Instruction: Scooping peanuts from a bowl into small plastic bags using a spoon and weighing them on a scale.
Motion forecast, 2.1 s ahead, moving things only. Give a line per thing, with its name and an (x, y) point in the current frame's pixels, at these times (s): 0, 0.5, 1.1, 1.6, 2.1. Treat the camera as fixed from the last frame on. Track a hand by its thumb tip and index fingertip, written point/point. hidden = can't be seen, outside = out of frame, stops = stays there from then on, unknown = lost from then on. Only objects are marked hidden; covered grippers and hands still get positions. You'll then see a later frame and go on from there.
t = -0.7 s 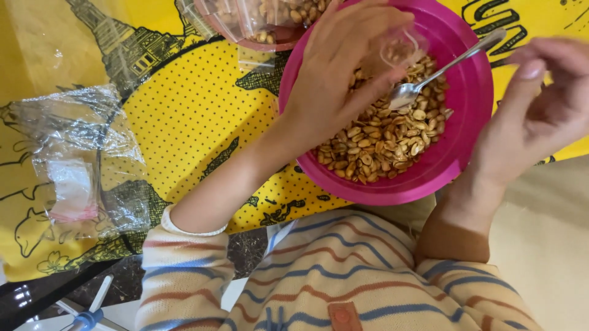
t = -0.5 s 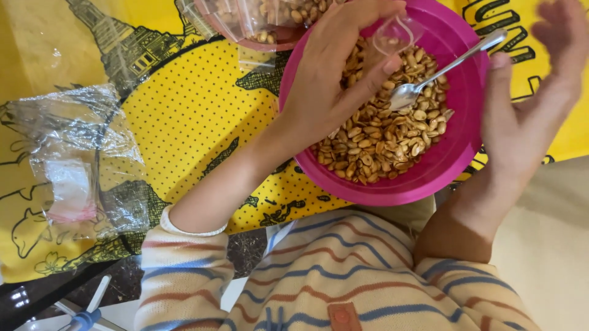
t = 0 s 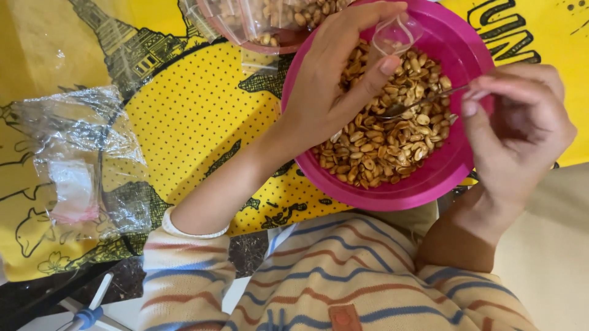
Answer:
metal spoon: (439, 96) (437, 103) (464, 95) (435, 127) (444, 170)
right hand: (466, 90)/(481, 80) (459, 110)/(472, 101) (488, 84)/(495, 83) (450, 121)/(445, 118) (475, 166)/(448, 172)

